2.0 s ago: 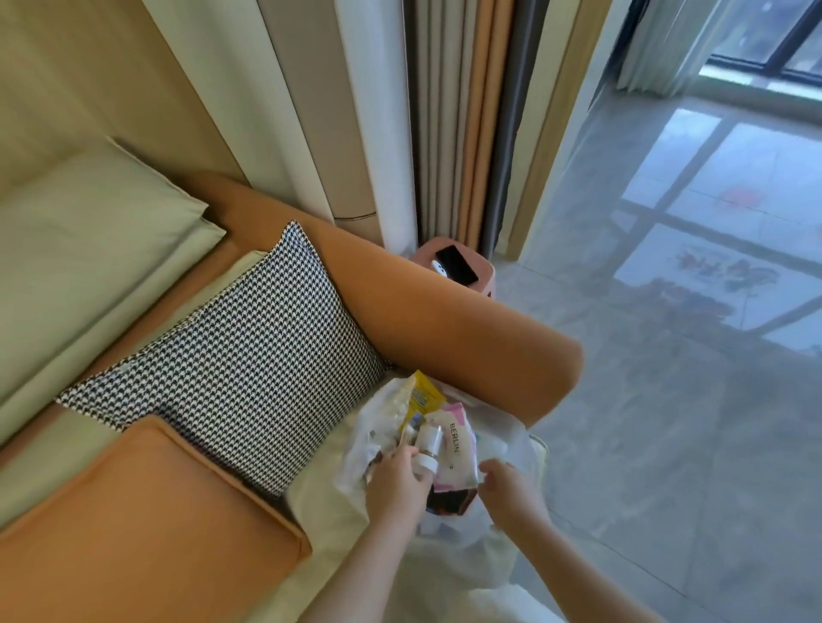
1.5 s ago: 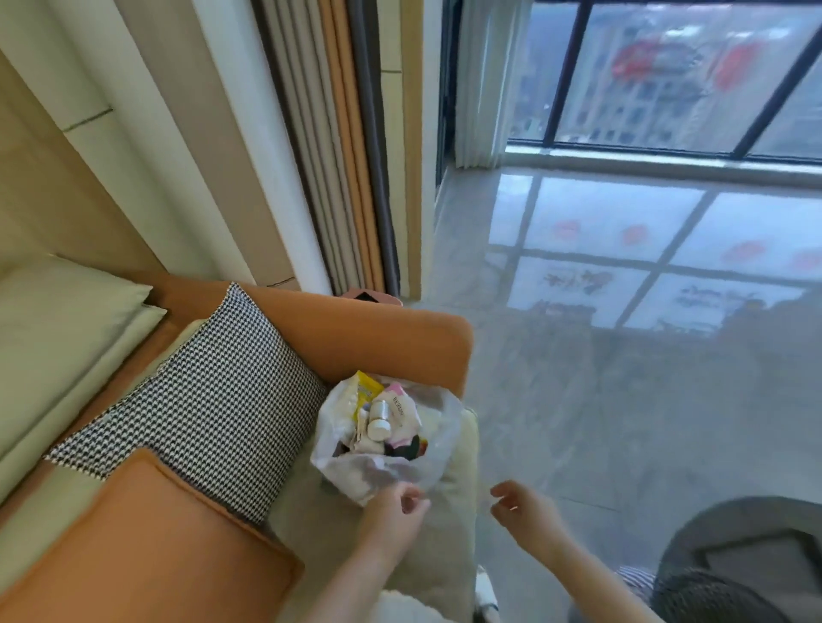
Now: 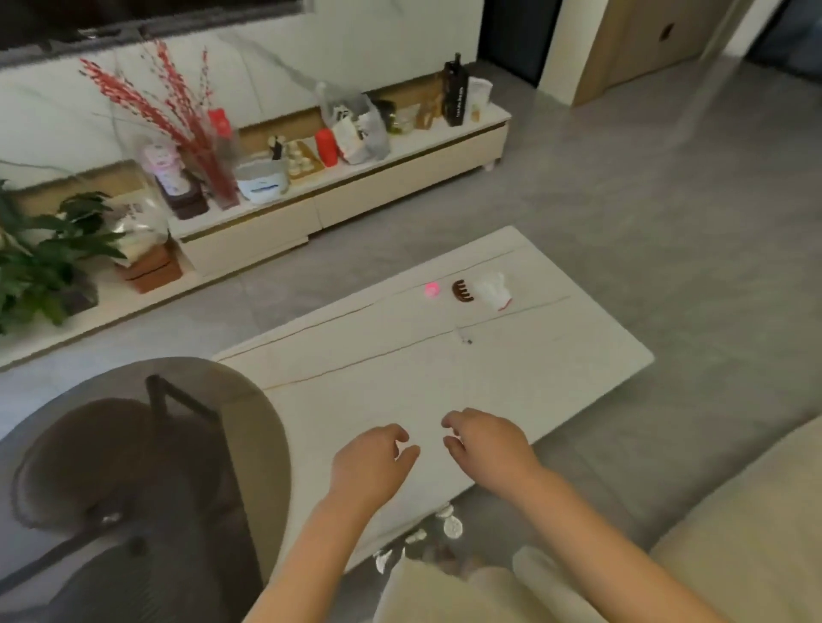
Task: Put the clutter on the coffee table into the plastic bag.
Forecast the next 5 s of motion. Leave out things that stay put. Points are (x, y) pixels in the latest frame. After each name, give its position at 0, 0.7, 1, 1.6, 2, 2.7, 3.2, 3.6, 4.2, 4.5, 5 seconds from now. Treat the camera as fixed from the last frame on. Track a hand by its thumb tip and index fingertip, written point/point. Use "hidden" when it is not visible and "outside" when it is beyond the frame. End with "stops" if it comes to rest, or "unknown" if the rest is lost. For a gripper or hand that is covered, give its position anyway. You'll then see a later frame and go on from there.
pink ring: (432, 289) (432, 289) (432, 289) (432, 289) (432, 289) (432, 289) (435, 288) (444, 298) (467, 281) (487, 276) (473, 442)
brown wide-tooth comb: (461, 292) (461, 292) (461, 292) (461, 292) (461, 292) (461, 292) (459, 296) (468, 287) (488, 267) (512, 253) (497, 388)
white glove with red cuff: (493, 292) (493, 292) (493, 292) (493, 292) (493, 292) (484, 288) (459, 280) (459, 285) (485, 264) (502, 248) (469, 372)
white USB cable: (464, 337) (464, 337) (464, 337) (464, 337) (457, 324) (447, 303) hidden hidden hidden (500, 295) (499, 449)
left hand: (418, 437)/(409, 429) (583, 370)/(561, 368) (585, 336)/(566, 338) (509, 305)/(499, 307) (468, 327)/(459, 322) (447, 299)/(445, 297) (441, 291)/(427, 279) (450, 295)/(436, 297) (466, 271)/(467, 282) (480, 269)/(491, 267) (466, 446)/(466, 422)
right hand: (444, 428)/(439, 412) (606, 361)/(597, 361) (595, 321)/(587, 324) (524, 300)/(519, 300) (496, 300)/(491, 289) (487, 290)/(478, 271) (455, 300)/(450, 282) (466, 297)/(456, 290) (489, 268)/(482, 259) (512, 255)/(503, 242) (494, 389)/(474, 387)

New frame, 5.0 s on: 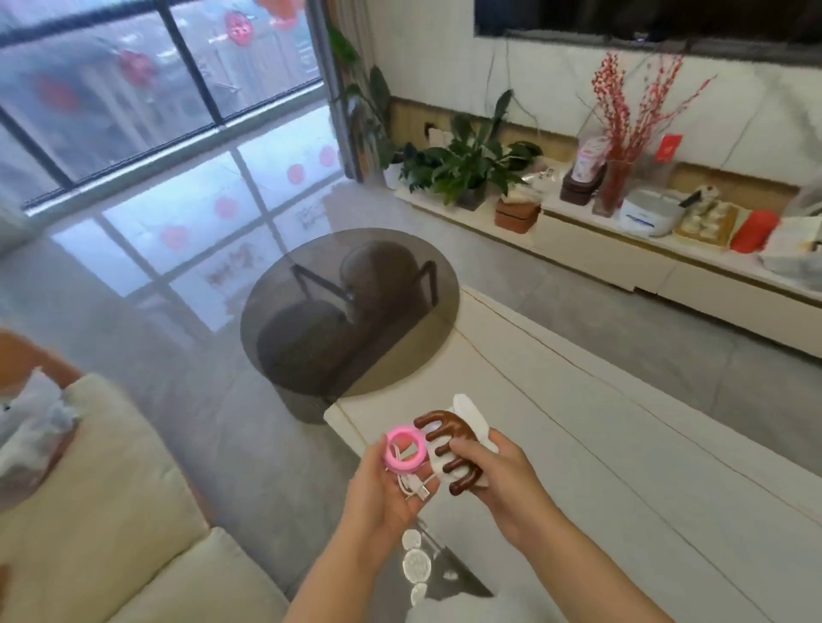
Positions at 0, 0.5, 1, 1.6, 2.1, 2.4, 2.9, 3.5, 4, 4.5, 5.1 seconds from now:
translucent white plastic bag: (28, 437) (28, 437) (28, 437) (28, 437) (28, 437) (28, 437) (28, 437) (28, 437) (28, 437) (19, 440) outside
pink ring: (405, 450) (174, 484) (64, 456) outside outside outside outside outside outside stops
brown wide-tooth comb: (453, 447) (218, 452) (128, 403) (16, 357) outside outside outside outside outside stops
white glove with red cuff: (467, 424) (214, 446) (123, 399) (8, 363) outside outside outside outside outside stops
white USB cable: (412, 483) (193, 509) (94, 475) (28, 435) outside outside outside hidden hidden hidden hidden
left hand: (392, 436)/(421, 438) (161, 475)/(198, 465) (66, 450)/(91, 438) outside/(13, 410) outside outside outside outside outside outside outside
right hand: (450, 443)/(449, 427) (226, 454)/(227, 452) (140, 413)/(134, 413) (41, 371)/(28, 372) outside outside outside outside (6, 390)/outside (14, 382)/(14, 388) outside

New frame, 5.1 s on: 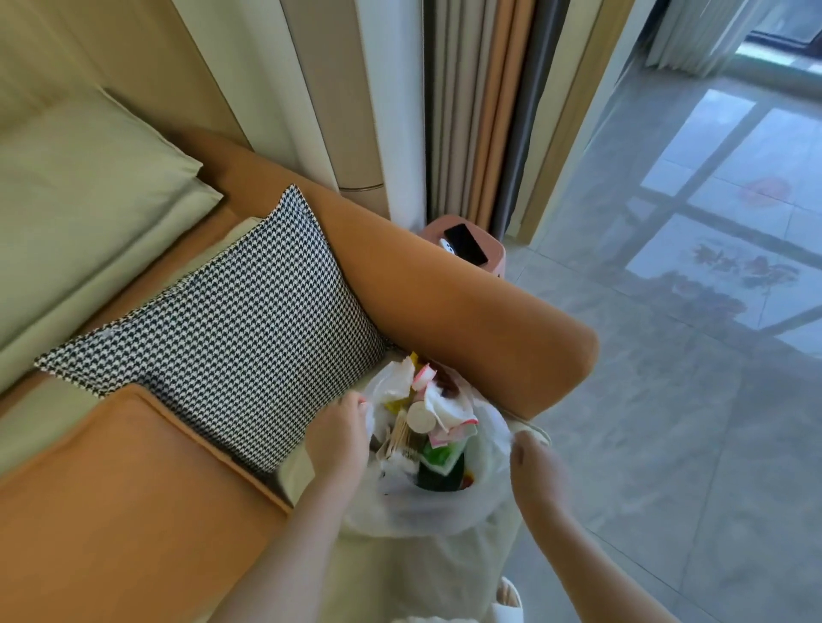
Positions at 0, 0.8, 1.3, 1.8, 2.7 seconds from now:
translucent white plastic bag: (430, 462) (434, 455) (429, 462) (441, 475) (463, 502)
left hand: (359, 397)/(360, 398) (395, 402)/(385, 370) (367, 396)/(361, 398) (379, 371)/(382, 385) (401, 432)/(416, 427)
right hand: (525, 451)/(517, 461) (493, 414)/(497, 415) (503, 405)/(499, 426) (505, 397)/(491, 408) (504, 428)/(476, 393)

